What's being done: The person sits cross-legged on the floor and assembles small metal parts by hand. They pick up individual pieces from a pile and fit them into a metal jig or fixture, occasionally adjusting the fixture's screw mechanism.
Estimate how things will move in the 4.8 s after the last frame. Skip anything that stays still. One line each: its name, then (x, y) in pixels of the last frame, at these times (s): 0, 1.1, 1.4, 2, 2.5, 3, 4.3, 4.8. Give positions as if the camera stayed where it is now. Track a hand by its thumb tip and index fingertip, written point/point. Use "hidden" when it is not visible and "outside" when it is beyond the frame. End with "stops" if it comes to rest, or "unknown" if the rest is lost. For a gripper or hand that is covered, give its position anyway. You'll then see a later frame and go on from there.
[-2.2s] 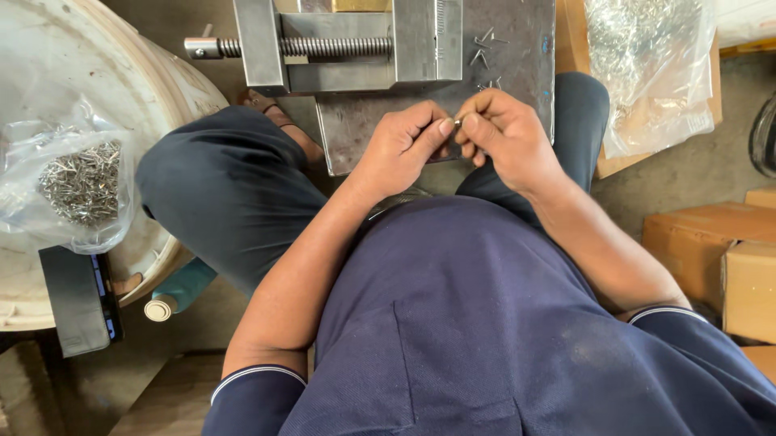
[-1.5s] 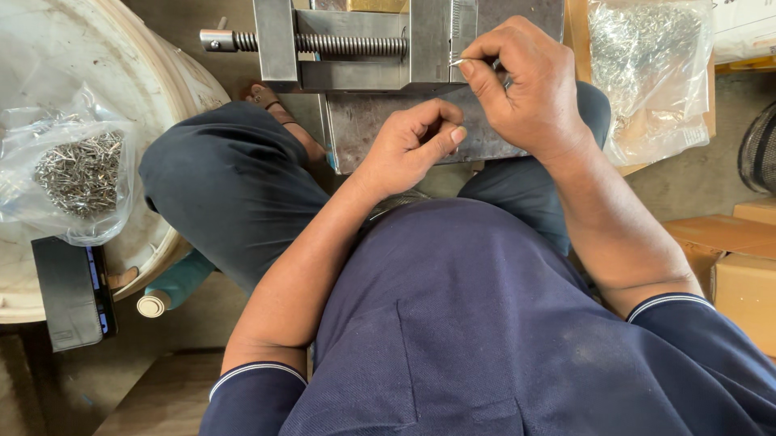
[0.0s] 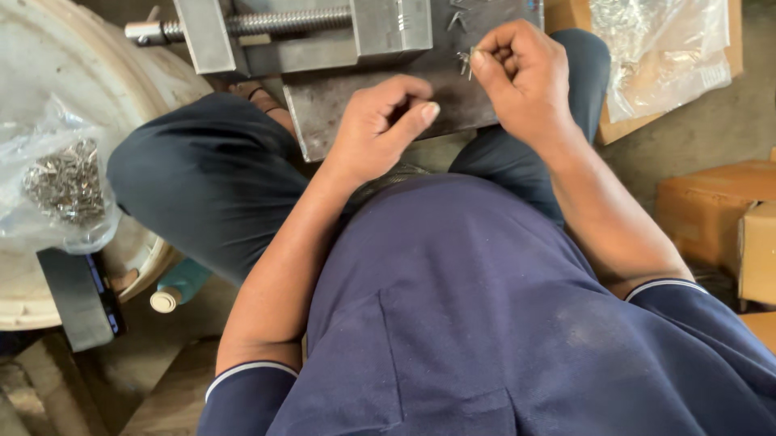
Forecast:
small bent metal pin: (472, 55) (416, 26) (419, 29) (409, 32) (409, 32) (409, 32) hidden hidden
small bent metal pin: hidden hidden hidden (471, 55) (471, 55) (468, 56) (423, 39) (410, 31)
right hand: (476, 53)/(486, 52) (426, 21)/(434, 20) (433, 26)/(442, 26) (493, 17)/(495, 11) (484, 64)/(485, 53) (472, 67)/(476, 55) (438, 33)/(450, 33) (423, 26)/(433, 23)

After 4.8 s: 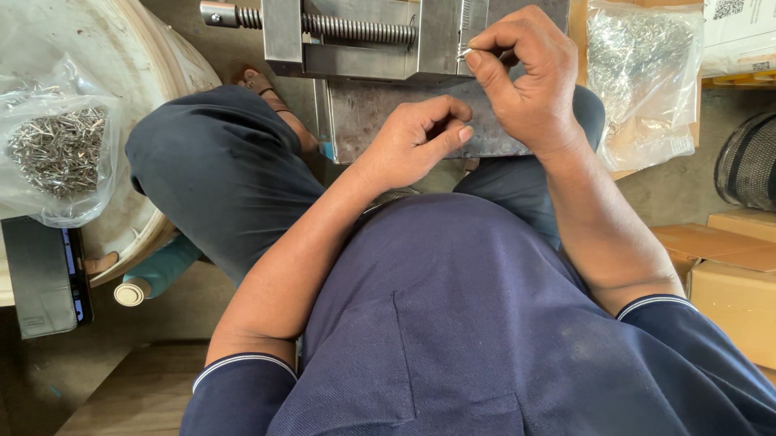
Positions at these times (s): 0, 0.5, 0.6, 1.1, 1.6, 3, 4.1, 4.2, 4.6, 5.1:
small bent metal pin: hidden hidden hidden (499, 94) (499, 94) (468, 106) (460, 68) stops
left hand: (467, 135)/(464, 127) (469, 134)/(464, 128) (470, 133)/(464, 128) (467, 134)/(465, 124) (463, 132)/(461, 123) (458, 123)/(462, 128) (464, 131)/(467, 90) (465, 129)/(466, 88) (465, 132)/(467, 111) (468, 133)/(470, 114)
right hand: (474, 52)/(483, 51) (476, 54)/(484, 55) (476, 56)/(482, 55) (501, 55)/(503, 49) (514, 104)/(515, 99) (477, 102)/(482, 101) (480, 66)/(471, 60) (491, 73)/(480, 65) (510, 93)/(511, 86) (497, 77)/(501, 75)

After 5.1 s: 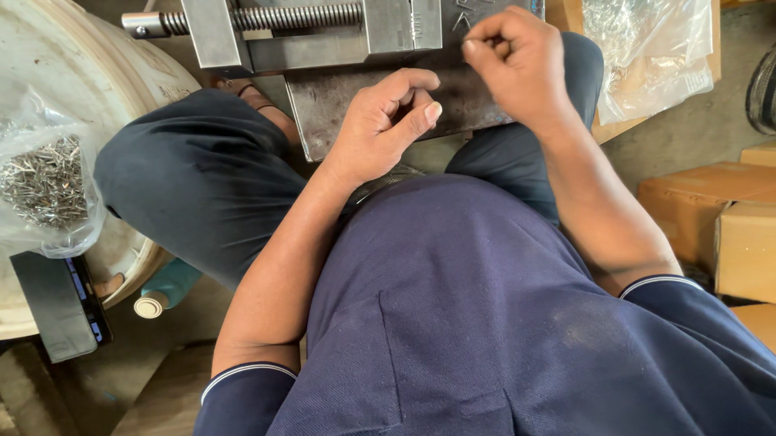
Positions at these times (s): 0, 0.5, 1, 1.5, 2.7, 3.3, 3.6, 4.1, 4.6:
small bent metal pin: (466, 42) (444, 80) (444, 98) (435, 97) (420, 42) (421, 32) (418, 35) stops
left hand: (437, 111)/(439, 89) (437, 108)/(434, 104) (437, 107)/(427, 113) (440, 112)/(434, 114) (439, 117)/(433, 107) stops
right hand: (468, 42)/(473, 39) (457, 72)/(455, 71) (453, 86)/(452, 84) (440, 85)/(445, 82) (434, 38)/(437, 38) (434, 28)/(438, 30) (432, 36)/(433, 33) (491, 35)/(487, 24) (473, 79)/(478, 66)

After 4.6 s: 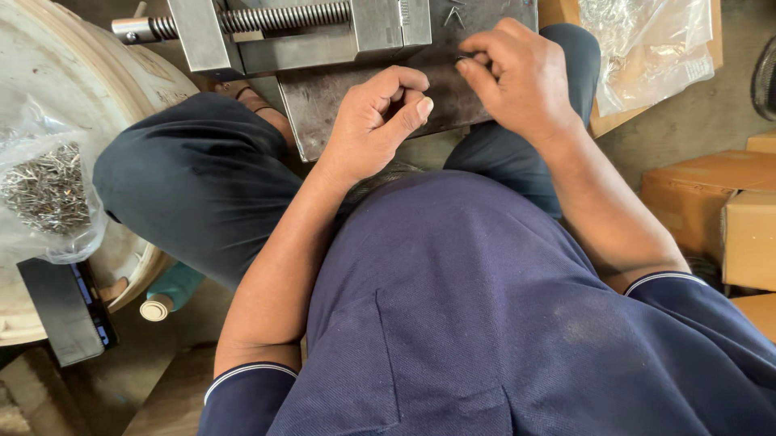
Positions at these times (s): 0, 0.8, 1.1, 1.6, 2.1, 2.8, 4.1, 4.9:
small bent metal pin: (461, 57) (430, 95) (431, 53) (403, 33) (403, 28) (403, 28) hidden hidden
small bent metal pin: (453, 16) (453, 16) (453, 16) (453, 16) (453, 16) (471, 38) (430, 87) (433, 91)
left hand: (429, 106)/(428, 95) (416, 95)/(421, 111) (416, 94)/(422, 96) (424, 104)/(424, 68) (423, 104)/(424, 84) (426, 105)/(426, 89) (432, 101)/(419, 104) (429, 106)/(419, 112)
right hand: (467, 68)/(471, 54) (441, 87)/(439, 83) (431, 53)/(442, 47) (418, 32)/(419, 30) (475, 24)/(477, 13) (479, 43)/(482, 35) (440, 73)/(441, 76) (439, 90)/(444, 83)

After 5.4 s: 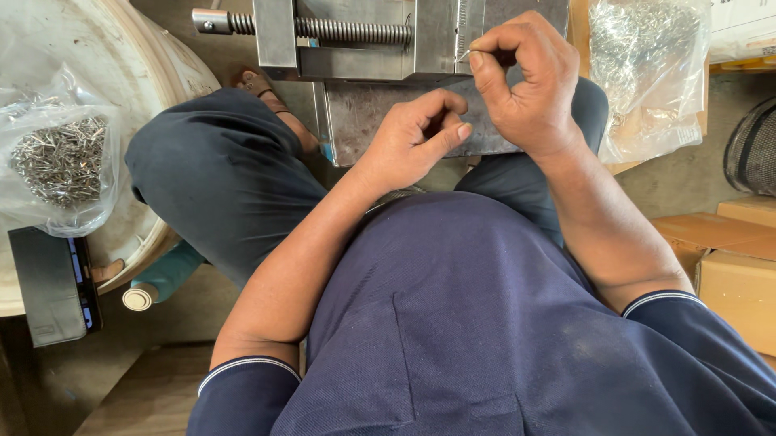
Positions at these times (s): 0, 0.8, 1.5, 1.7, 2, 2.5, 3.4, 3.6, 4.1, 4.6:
small bent metal pin: hidden hidden (496, 78) (506, 87) (499, 85) (503, 93) (472, 119) (474, 120) (469, 125) (468, 131)
left hand: (466, 132)/(461, 117) (464, 135)/(460, 119) (461, 130)/(460, 117) (462, 129)/(459, 117) (464, 130)/(461, 117) (466, 133)/(461, 122) (469, 131)/(464, 127) (470, 130)/(464, 126) (467, 133)/(455, 137) (461, 135)/(449, 145)
right hand: (477, 49)/(485, 51) (517, 32)/(518, 33) (491, 119)/(496, 85) (531, 88)/(535, 68) (508, 90)/(511, 86) (508, 98)/(514, 99) (482, 112)/(482, 119) (485, 112)/(482, 120) (478, 115)/(478, 121) (469, 134)/(474, 126)

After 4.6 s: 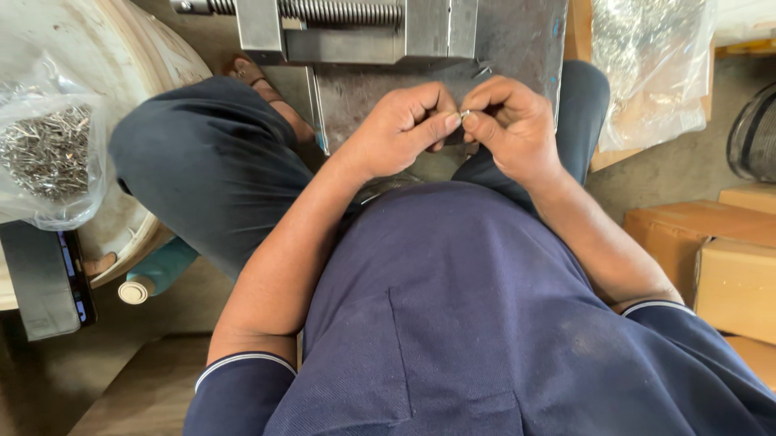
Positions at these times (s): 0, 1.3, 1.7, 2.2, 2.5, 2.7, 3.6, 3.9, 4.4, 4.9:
small bent metal pin: (466, 114) (450, 43) hidden hidden hidden hidden hidden hidden hidden hidden
small bent metal pin: (485, 61) (485, 61) (484, 65) (487, 87) (462, 103) (460, 108) (456, 49) (449, 49) hidden hidden
left hand: (457, 118)/(446, 129) (458, 122)/(458, 98) (461, 123)/(462, 100) (461, 117)/(461, 92) (458, 110)/(451, 123) (455, 114)/(447, 129) (457, 124)/(463, 77) (459, 122)/(455, 112) stops
right hand: (467, 117)/(472, 109) (517, 59)/(518, 45) (486, 68)/(491, 63) (499, 88)/(490, 91) (474, 98)/(470, 97) (468, 107)/(467, 99) (470, 51)/(469, 45) (519, 51)/(522, 48) (500, 74)/(497, 71) (497, 72)/(498, 69)

